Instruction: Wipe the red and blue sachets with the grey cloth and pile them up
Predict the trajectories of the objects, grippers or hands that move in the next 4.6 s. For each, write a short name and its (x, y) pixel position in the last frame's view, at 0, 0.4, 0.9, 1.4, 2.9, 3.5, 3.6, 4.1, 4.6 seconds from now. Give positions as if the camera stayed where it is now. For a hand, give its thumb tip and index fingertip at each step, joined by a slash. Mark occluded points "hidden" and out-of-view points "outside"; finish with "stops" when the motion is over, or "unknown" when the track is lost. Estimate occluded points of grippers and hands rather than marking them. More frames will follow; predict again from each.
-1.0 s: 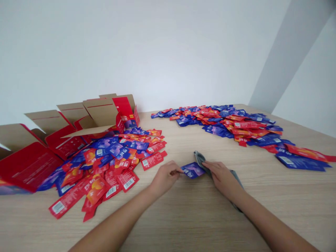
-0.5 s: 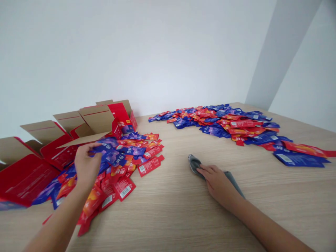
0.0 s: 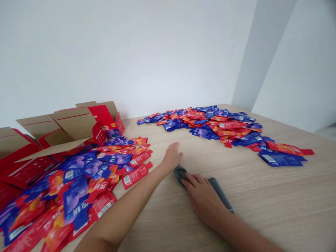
grey cloth: (181, 175) (215, 189) (181, 174) (171, 180) (168, 184) (182, 173) stops
blue sachet: (76, 197) (76, 197) (76, 197) (76, 197) (76, 197) (76, 197) (76, 197) (112, 224) (64, 163)
blue sachet: hidden (196, 133) (184, 142) (181, 190) (175, 195) (136, 156) (137, 141) stops
left hand: (180, 153)/(180, 144) (208, 136)/(206, 129) (187, 150)/(190, 144) (169, 214)/(180, 204) (167, 206)/(165, 205) (126, 175)/(127, 175) (111, 176)/(115, 176) (95, 241)/(116, 213) (75, 156)/(64, 146)
right hand: (192, 192)/(181, 180) (185, 194)/(177, 181) (193, 189)/(180, 179) (190, 193)/(175, 185) (188, 205)/(170, 191) (198, 188)/(183, 178) (197, 188)/(183, 178) stops

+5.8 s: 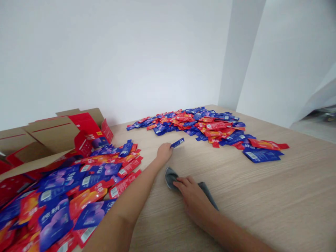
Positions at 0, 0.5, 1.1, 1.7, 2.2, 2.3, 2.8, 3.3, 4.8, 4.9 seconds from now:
grey cloth: (172, 178) (154, 196) (171, 178) (164, 187) (178, 174) (179, 172) (179, 172) (177, 173) (185, 164) (167, 181)
blue sachet: (177, 143) (163, 195) (162, 201) (171, 199) (173, 197) (161, 189) hidden hidden hidden hidden
blue sachet: hidden hidden hidden hidden hidden hidden hidden hidden (176, 165) (178, 177)
left hand: (173, 147)/(174, 149) (165, 208)/(164, 208) (162, 204)/(164, 198) (160, 208)/(166, 199) (159, 204)/(166, 195) (153, 195)/(156, 201) (108, 177)/(113, 178) (166, 156)/(162, 149) (167, 177)/(174, 167) (166, 195)/(173, 186)
right hand: (186, 194)/(172, 184) (176, 212)/(159, 202) (185, 193)/(171, 183) (183, 204)/(166, 194) (191, 188)/(178, 179) (193, 184)/(180, 176) (191, 187)/(181, 177) (187, 189)/(177, 180) (193, 175)/(185, 166) (184, 190)/(171, 182)

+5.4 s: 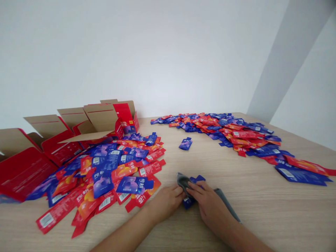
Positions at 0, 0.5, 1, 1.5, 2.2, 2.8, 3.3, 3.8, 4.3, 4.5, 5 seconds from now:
grey cloth: (183, 182) (203, 167) (181, 178) (193, 172) (191, 173) (199, 162) (187, 172) (195, 168) (176, 178) (186, 170) (191, 170)
blue sachet: (191, 192) (187, 185) (183, 191) (167, 163) (132, 144) hidden hidden hidden hidden hidden hidden
blue sachet: (185, 143) (185, 143) (185, 143) (185, 143) (187, 143) (195, 173) (193, 181) (192, 185) (188, 179) (184, 185) (184, 183)
left hand: (182, 198)/(189, 192) (178, 182)/(178, 184) (179, 183)/(175, 184) (160, 162)/(154, 167) (184, 148)/(183, 143) (193, 185)/(194, 173) (192, 197)/(189, 185) (188, 197)/(188, 189) (185, 185)/(186, 189) (185, 185)/(185, 185) (185, 183)/(183, 183)
right hand: (201, 196)/(185, 186) (213, 176)/(202, 167) (202, 199)/(184, 182) (209, 185)/(196, 173) (208, 189)/(192, 176) (210, 178)/(199, 167) (203, 193)/(189, 181) (208, 183)/(196, 173) (198, 199)/(179, 185) (205, 194)/(187, 178) (205, 187)/(192, 175)

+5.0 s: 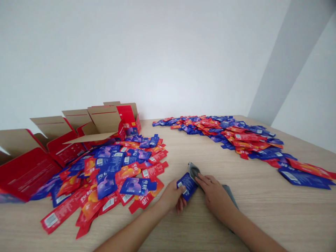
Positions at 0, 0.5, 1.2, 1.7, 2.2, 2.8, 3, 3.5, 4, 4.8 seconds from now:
grey cloth: (194, 172) (194, 173) (192, 175) (193, 173) (195, 170) (189, 174) (189, 174) (196, 168) (183, 180) (189, 174)
blue sachet: hidden hidden hidden (185, 132) (183, 144) (187, 190) (187, 192) (185, 186) (190, 184) (187, 193)
left hand: (188, 186)/(186, 186) (152, 156)/(151, 159) (188, 143)/(187, 138) (188, 130)/(188, 128) (187, 144)/(187, 142) (188, 184)/(182, 182) (189, 184)/(182, 182) (184, 188)/(184, 176) (189, 204)/(195, 206) (189, 201)/(195, 186)
right hand: (209, 190)/(195, 177) (209, 193)/(195, 179) (198, 195)/(192, 182) unknown

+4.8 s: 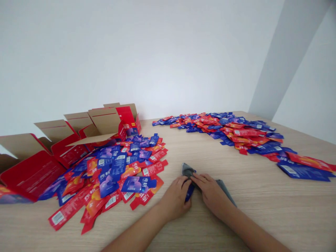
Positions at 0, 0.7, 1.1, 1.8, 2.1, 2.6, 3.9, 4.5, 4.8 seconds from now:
grey cloth: (188, 172) (193, 173) (195, 171) (194, 173) (193, 174) (206, 164) (198, 163) (186, 171) (193, 168)
blue sachet: (190, 191) (120, 160) stops
blue sachet: hidden hidden hidden (185, 128) (187, 130) (193, 154) (193, 177) (189, 182) (188, 181)
left hand: (188, 198)/(194, 183) (154, 163)/(152, 151) (190, 157)/(188, 150) (191, 134)/(190, 130) (190, 136)/(190, 133) (193, 169)/(194, 160) (188, 184)/(192, 177) (188, 180)/(187, 180) (185, 179)/(184, 179)

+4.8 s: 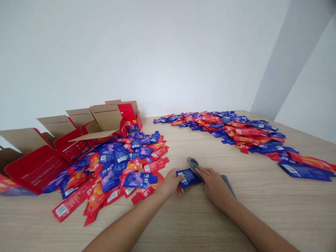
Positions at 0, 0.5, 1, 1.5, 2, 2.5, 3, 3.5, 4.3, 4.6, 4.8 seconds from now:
grey cloth: (194, 165) (195, 167) (198, 167) (197, 170) (197, 168) (197, 160) (183, 176) (185, 173) (188, 174) (201, 160) (185, 176)
blue sachet: hidden hidden hidden (195, 128) (193, 130) (197, 173) (195, 181) (196, 178) (190, 172) (193, 169) (202, 178)
left hand: (186, 176)/(184, 176) (150, 157)/(152, 157) (195, 152)/(196, 148) (199, 133)/(197, 131) (195, 138)/(195, 135) (191, 192)/(197, 181) (185, 205)/(192, 194) (184, 200)/(194, 192) (183, 186)/(188, 184) (197, 193)/(199, 180) (202, 209)/(205, 194)
right hand: (208, 181)/(196, 169) (210, 185)/(196, 172) (208, 187)/(197, 174) (200, 186)/(195, 175) (206, 187)/(195, 174) (209, 179)/(198, 169) (201, 190)/(187, 180) (202, 183)/(188, 176) (200, 182)/(191, 172) (211, 176)/(199, 166) (204, 188)/(190, 178)

